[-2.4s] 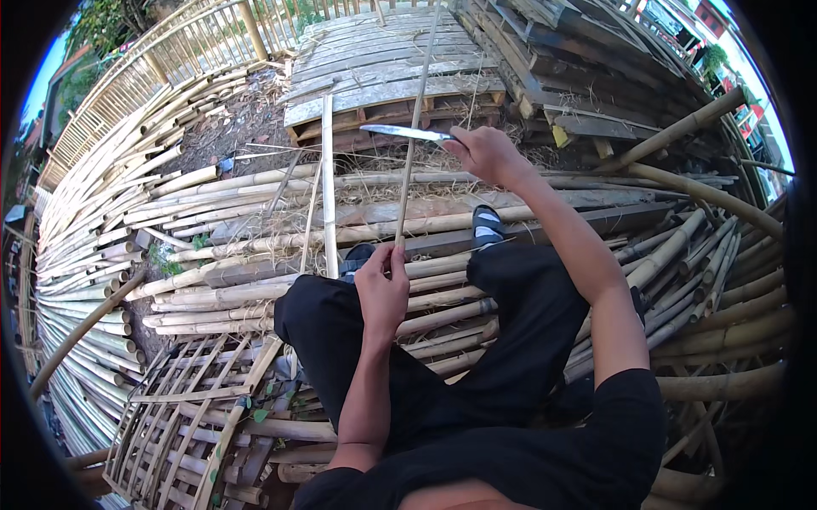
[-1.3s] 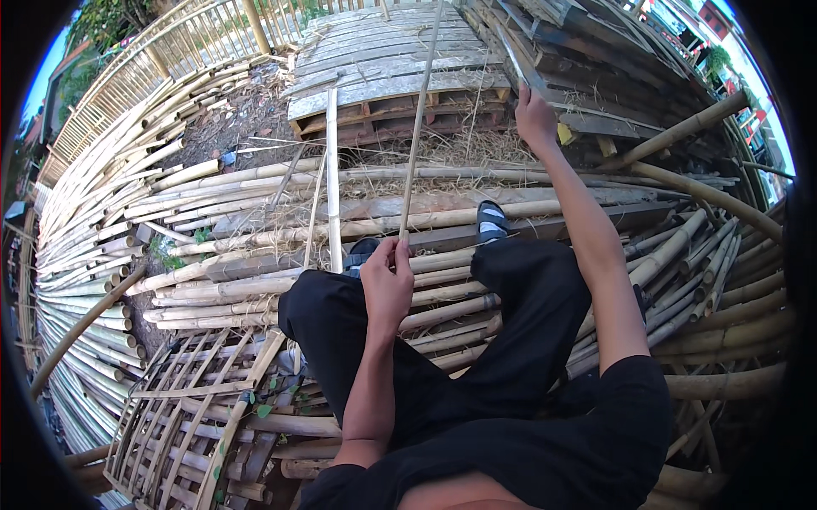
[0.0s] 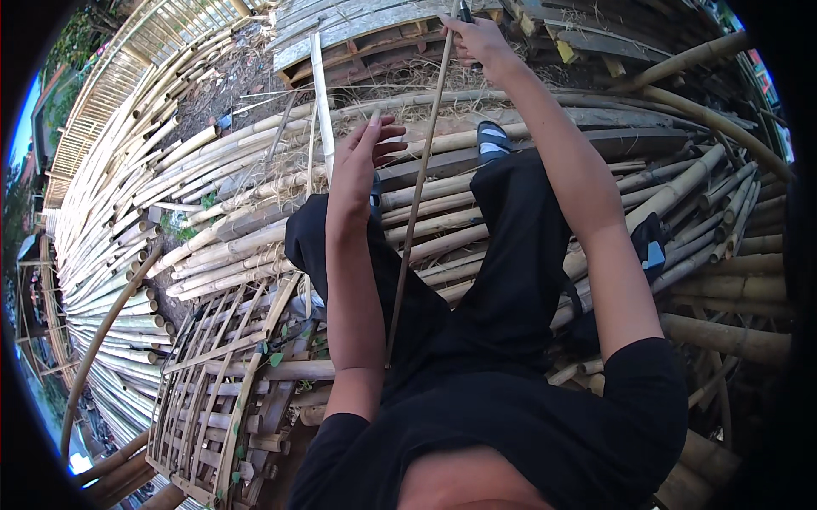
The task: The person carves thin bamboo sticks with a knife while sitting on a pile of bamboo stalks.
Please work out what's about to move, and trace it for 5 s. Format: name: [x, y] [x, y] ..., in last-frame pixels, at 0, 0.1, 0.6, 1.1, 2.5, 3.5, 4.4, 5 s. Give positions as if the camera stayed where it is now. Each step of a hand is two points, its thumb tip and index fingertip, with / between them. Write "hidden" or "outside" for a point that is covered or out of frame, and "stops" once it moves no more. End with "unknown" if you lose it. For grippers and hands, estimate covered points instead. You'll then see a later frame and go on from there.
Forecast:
knife with black handle: [463, 9] [472, 15] [462, 18] [444, 27] [374, 45] [392, 129] outside [383, 127]
thin bamboo stick: [425, 159] [433, 161] [437, 121] [426, 108] [379, 69] [376, 83] [367, 65] [383, 74]
left hand: [372, 118]/[394, 119] [394, 126]/[409, 128] [438, 154]/[433, 154] [424, 145]/[435, 143] [380, 138]/[389, 145] [382, 148]/[383, 146] [367, 155]/[372, 150] [388, 151]/[393, 148]
right hand: [441, 17]/[444, 34] [451, 20]/[452, 37] [449, 21]/[445, 42] [433, 38]/[435, 55] [389, 61]/[400, 74] [414, 133]/[420, 125] [496, 7]/[503, 18] [407, 135]/[423, 131]

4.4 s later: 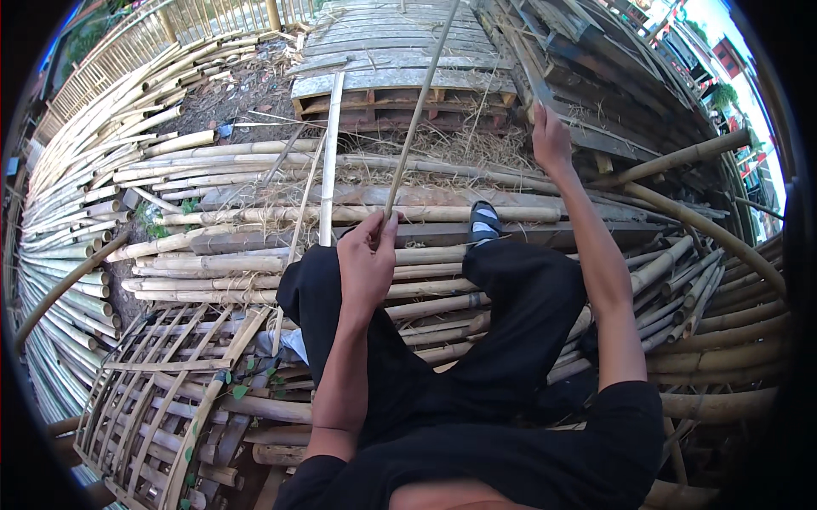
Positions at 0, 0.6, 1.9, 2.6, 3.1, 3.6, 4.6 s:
knife with black handle: [537, 87] [410, 193] [483, 97] [477, 111] [459, 116] [412, 157] [411, 191]
thin bamboo stick: [412, 130] [420, 142] [414, 142] [438, 138] [440, 135] [415, 107] [405, 135]
left hand: [392, 216]/[395, 212] [407, 216]/[410, 214] [396, 217]/[408, 223] [414, 218]/[424, 223] [411, 215]/[415, 221] [393, 193]/[400, 200] [408, 214]/[403, 210]
right hand: [529, 102]/[529, 113] [432, 206]/[443, 205] [485, 118]/[491, 130] [450, 128]/[445, 143] [431, 147]/[431, 158] [428, 176]/[436, 184] [427, 200]/[444, 195]

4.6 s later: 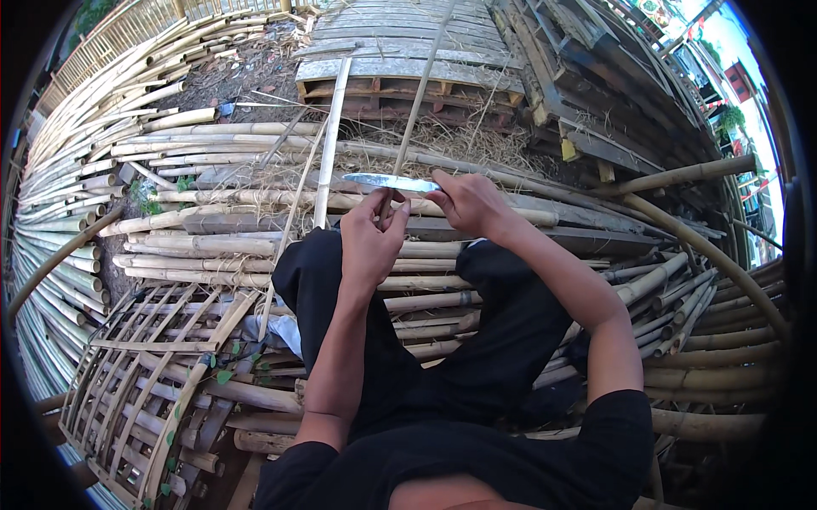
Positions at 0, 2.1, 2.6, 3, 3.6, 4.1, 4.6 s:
knife with black handle: [411, 184] [422, 161] [466, 121] [436, 137] [504, 85] [495, 89] [426, 136]
thin bamboo stick: [410, 125] [422, 122] [422, 119] [424, 121] [448, 127] [463, 135] [437, 107]
left hand: [406, 207]/[401, 203] [397, 196]/[404, 212] [396, 203]/[401, 212] [397, 206]/[399, 216] [414, 209]/[419, 223] [437, 191]/[441, 205] [411, 191]/[418, 196]
right hand: [427, 194]/[444, 190] [450, 158]/[458, 157] [486, 138]/[492, 152] [455, 137]/[469, 146] [492, 97]/[476, 114] [468, 107]/[473, 128] [447, 156]/[457, 169]

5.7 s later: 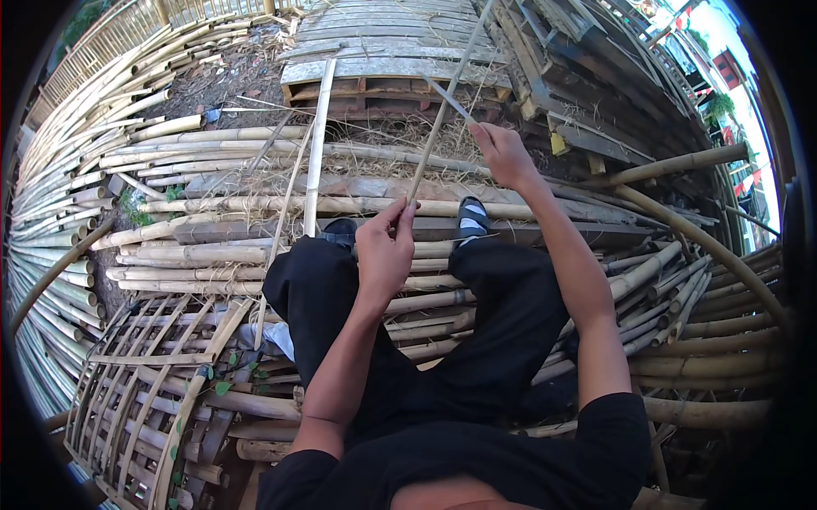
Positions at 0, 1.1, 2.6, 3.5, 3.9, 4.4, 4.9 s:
knife with black handle: [460, 108] [428, 142] [409, 169] [404, 178] [476, 97] [409, 167] [406, 170]
thin bamboo stick: [437, 125] [427, 125] [408, 118] [403, 121] [420, 117] [409, 119] [403, 122]
left hand: [408, 209]/[408, 202] [401, 211]/[399, 203] [381, 202]/[395, 201] [379, 201]/[395, 208] [390, 208]/[406, 215] [385, 207]/[399, 211] [384, 207]/[397, 215]
right hand: [469, 128]/[476, 142] [452, 154]/[462, 164] [429, 187]/[437, 183] [421, 185]/[427, 177] [488, 117]/[488, 133] [432, 181]/[438, 179] [424, 178]/[442, 177]

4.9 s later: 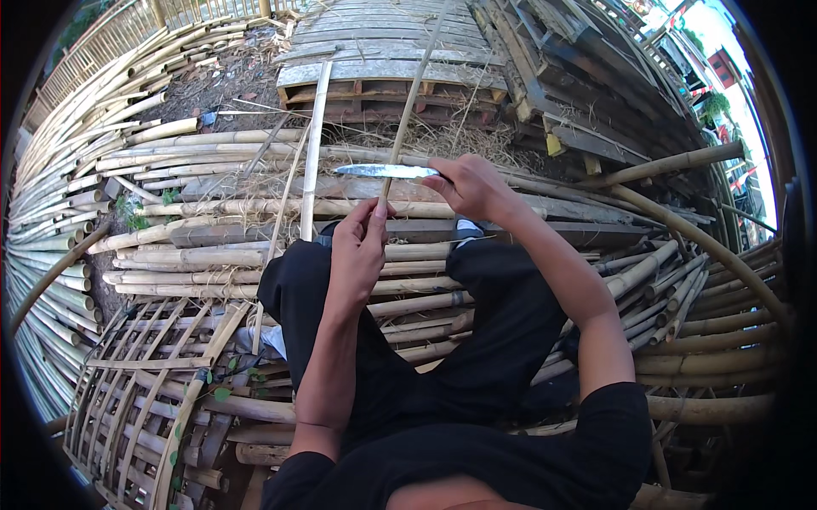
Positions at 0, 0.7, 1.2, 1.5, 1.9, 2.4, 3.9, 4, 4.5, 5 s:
knife with black handle: [406, 171] [420, 134] [458, 94] [413, 139] [505, 102] [478, 101] [427, 134] [416, 149] [435, 123] [456, 105]
thin bamboo stick: [403, 122] [415, 117] [424, 120] [414, 120] [413, 118] [421, 122] [410, 135] [414, 135] [422, 134] [427, 134]
left hand: [384, 207]/[397, 215] [391, 209]/[401, 217] [394, 214]/[401, 221] [389, 211]/[396, 218] [391, 212]/[400, 219] [398, 212]/[405, 215] [390, 216]/[388, 213] [393, 216]/[391, 214] stops
right hand: [423, 179]/[441, 178] [440, 148]/[450, 160] [466, 111]/[473, 125] [431, 152]/[444, 158] [509, 113]/[511, 134] [487, 121]/[489, 138] [446, 143]/[461, 159] [443, 152]/[459, 164] [453, 127]/[466, 141] [461, 123]/[479, 137]

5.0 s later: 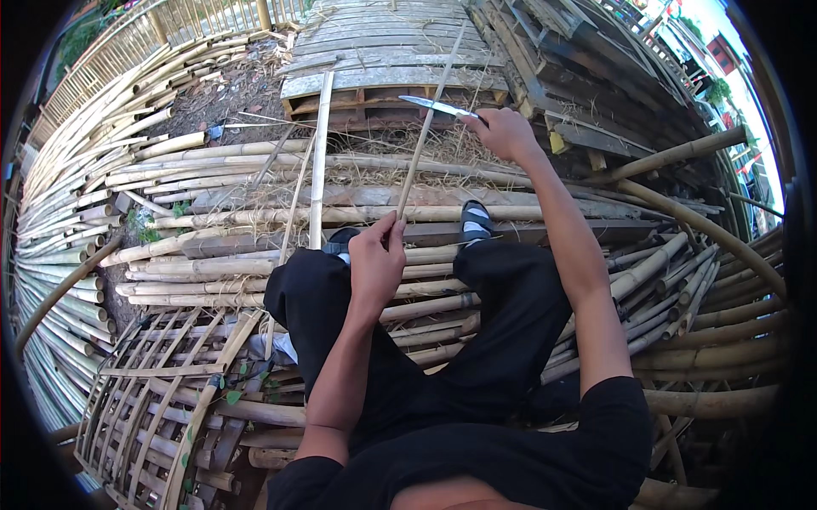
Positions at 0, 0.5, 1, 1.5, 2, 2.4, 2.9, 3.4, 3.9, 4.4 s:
knife with black handle: [449, 110] [449, 106] [420, 146] [451, 111] [417, 132] [406, 163] [454, 98] [481, 114] [426, 136] [402, 132]
thin bamboo stick: [421, 140] [423, 134] [409, 132] [416, 132] [409, 130] [403, 129] [406, 130] [407, 133] [415, 145] [398, 162]
left hand: [397, 223]/[392, 217] [399, 224]/[397, 217] [396, 222]/[388, 215] [402, 225]/[392, 215] [401, 225]/[389, 217] [402, 227]/[390, 220] [407, 229]/[393, 220] [400, 220]/[393, 217] [397, 218]/[406, 221] [371, 208]/[390, 218]
right hand: [456, 127]/[475, 139] [458, 123]/[475, 139] [439, 154]/[457, 160] [445, 144]/[465, 151] [433, 151]/[450, 156] [430, 163]/[443, 161] [462, 115]/[473, 128] [474, 119]/[477, 141] [411, 164]/[420, 179] [390, 167]/[403, 186]

